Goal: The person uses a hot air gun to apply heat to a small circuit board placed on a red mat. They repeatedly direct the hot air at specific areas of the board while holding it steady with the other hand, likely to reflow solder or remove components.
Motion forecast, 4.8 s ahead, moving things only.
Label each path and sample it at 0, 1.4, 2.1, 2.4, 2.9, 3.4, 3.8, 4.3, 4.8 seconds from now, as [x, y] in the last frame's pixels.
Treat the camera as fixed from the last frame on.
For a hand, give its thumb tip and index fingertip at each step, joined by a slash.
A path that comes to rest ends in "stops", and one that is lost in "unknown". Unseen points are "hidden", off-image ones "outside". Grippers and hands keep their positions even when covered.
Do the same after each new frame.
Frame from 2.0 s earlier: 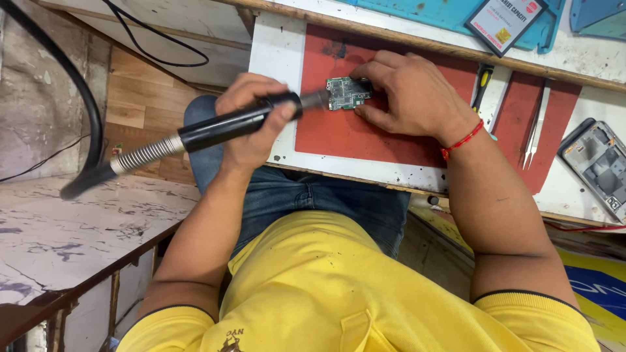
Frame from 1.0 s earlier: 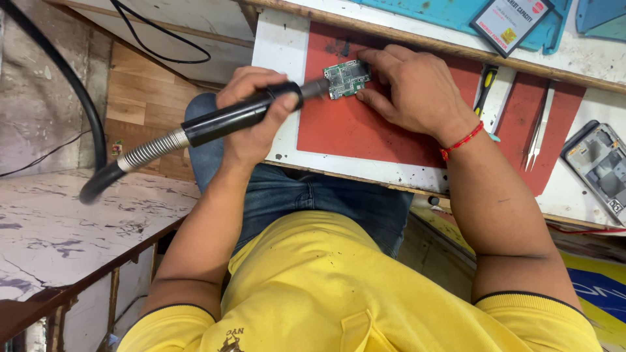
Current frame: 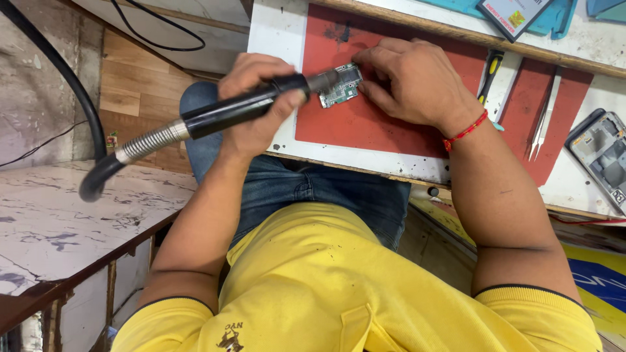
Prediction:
black hot air gun: [235, 110] [236, 111] [236, 115] [225, 114] [237, 115] [241, 115] [261, 123] [266, 121] [260, 125]
small green circuit board: [340, 85] [336, 95] [345, 76] [346, 78] [351, 80] [349, 81] [349, 77] [353, 78] [348, 78]
left hand: [306, 97]/[291, 74] [298, 91]/[282, 73] [299, 97]/[283, 78] [285, 86]/[275, 74] [301, 93]/[287, 79] [308, 97]/[292, 77] [330, 127]/[315, 94] [335, 127]/[320, 95] [329, 127]/[315, 94]
right hand: [365, 87]/[359, 62] [361, 96]/[356, 74] [366, 82]/[364, 48] [364, 93]/[363, 58] [375, 90]/[369, 61] [374, 88]/[368, 60] [373, 84]/[368, 56] [377, 83]/[372, 57] [371, 85]/[366, 59]

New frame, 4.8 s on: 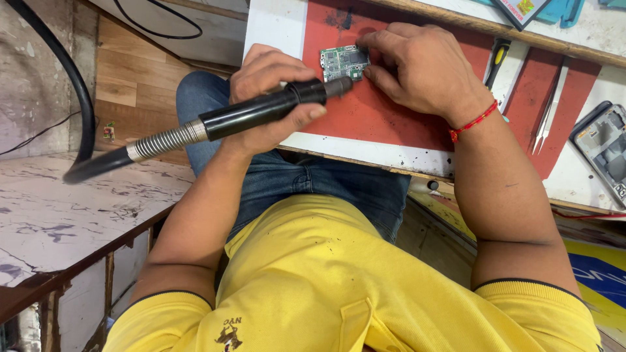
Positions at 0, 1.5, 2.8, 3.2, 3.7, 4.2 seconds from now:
black hot air gun: [251, 112] [248, 93] [248, 105] [254, 104] [257, 105] [251, 107]
small green circuit board: [344, 63] [357, 60] [359, 67] [362, 66] [362, 76] [360, 78]
left hand: [325, 113]/[309, 79] [317, 74]/[298, 53] [318, 88]/[303, 71] [322, 86]/[303, 64] [328, 88]/[309, 64] [320, 85]/[301, 61]
right hand: [370, 69]/[364, 42] [372, 78]/[369, 40] [382, 82]/[375, 43] [387, 74]/[382, 41] [388, 81]/[382, 53] [384, 81]/[379, 56]

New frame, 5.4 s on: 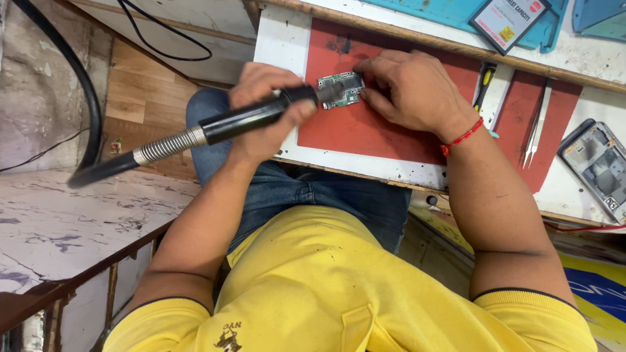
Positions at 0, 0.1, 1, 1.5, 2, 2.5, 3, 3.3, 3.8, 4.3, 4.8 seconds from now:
black hot air gun: [248, 117] [243, 118] [240, 120] [245, 123] [249, 120] [242, 111] [244, 108] [236, 101] [239, 101] [238, 106] [243, 108]
small green circuit board: [340, 89] [339, 91] [345, 77] [337, 90] [338, 88] [338, 86] [337, 86] [338, 84] [339, 86] stops
left hand: [315, 107]/[299, 87] [310, 106]/[294, 85] [305, 111]/[295, 94] [312, 113]/[299, 90] [316, 115]/[304, 92] [309, 108]/[298, 83] [310, 99]/[296, 80] [306, 92]/[292, 74] [309, 92]/[295, 75] [309, 96]/[294, 79] [312, 105]/[302, 87]

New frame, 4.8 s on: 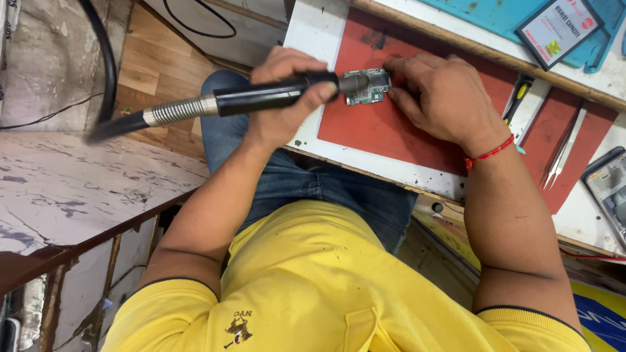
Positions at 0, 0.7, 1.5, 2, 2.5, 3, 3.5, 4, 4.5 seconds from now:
small green circuit board: [367, 86] [366, 85] [367, 84] [366, 83] [365, 82] [365, 81] [366, 82] [373, 75] [377, 72]
left hand: [337, 102]/[327, 82] [339, 105]/[327, 83] [337, 90]/[324, 69] [336, 91]/[324, 69] [340, 97]/[328, 76] [339, 97]/[328, 74] [340, 99]/[329, 80] [333, 89]/[319, 68] [336, 94]/[324, 73]
right hand: [393, 94]/[389, 67] [394, 92]/[392, 65] [394, 90]/[391, 62] [393, 90]/[391, 62] [393, 89]/[391, 61] [392, 89]/[389, 62] [392, 91]/[390, 62] [399, 83]/[398, 57] [406, 82]/[399, 53]

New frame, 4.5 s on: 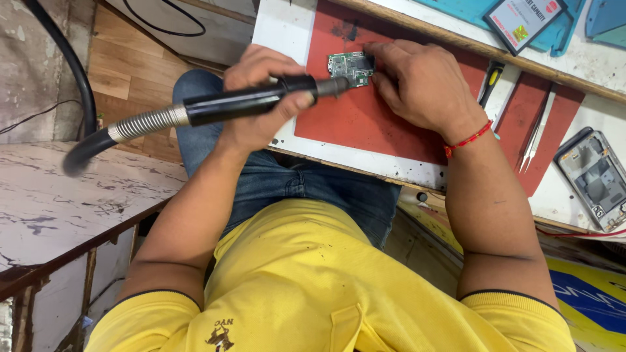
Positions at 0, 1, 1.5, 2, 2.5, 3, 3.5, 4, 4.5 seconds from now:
small green circuit board: [350, 69] [344, 77] [339, 76] [338, 77] [340, 78] [344, 66] [343, 68] [339, 72] [340, 72]
right hand: [379, 78]/[371, 49] [369, 85]/[363, 58] [363, 86]/[358, 59] [364, 87]/[357, 63] [366, 85]/[363, 60] [367, 76]/[371, 49] [366, 80]/[370, 55] stops

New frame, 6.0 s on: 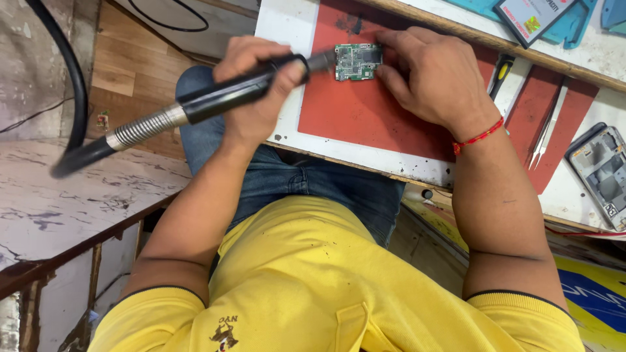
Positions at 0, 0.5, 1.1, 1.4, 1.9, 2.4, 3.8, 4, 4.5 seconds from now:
black hot air gun: [233, 94] [242, 93] [236, 88] [240, 91] [272, 83] [259, 68] [243, 88] stops
left hand: [305, 75]/[290, 60] [311, 78]/[298, 63] [308, 70]/[293, 54] [312, 77]/[297, 57] [328, 81]/[316, 59] [315, 59]/[299, 40] [310, 69]/[296, 52] [315, 81]/[301, 61] [314, 81]/[300, 64]
right hand: [379, 71]/[380, 38] [370, 85]/[371, 45] [369, 83]/[372, 43] [371, 88]/[370, 48] [377, 80]/[369, 43] [370, 73]/[366, 38] [372, 87]/[366, 50] [373, 89]/[367, 52] [371, 80]/[375, 44]

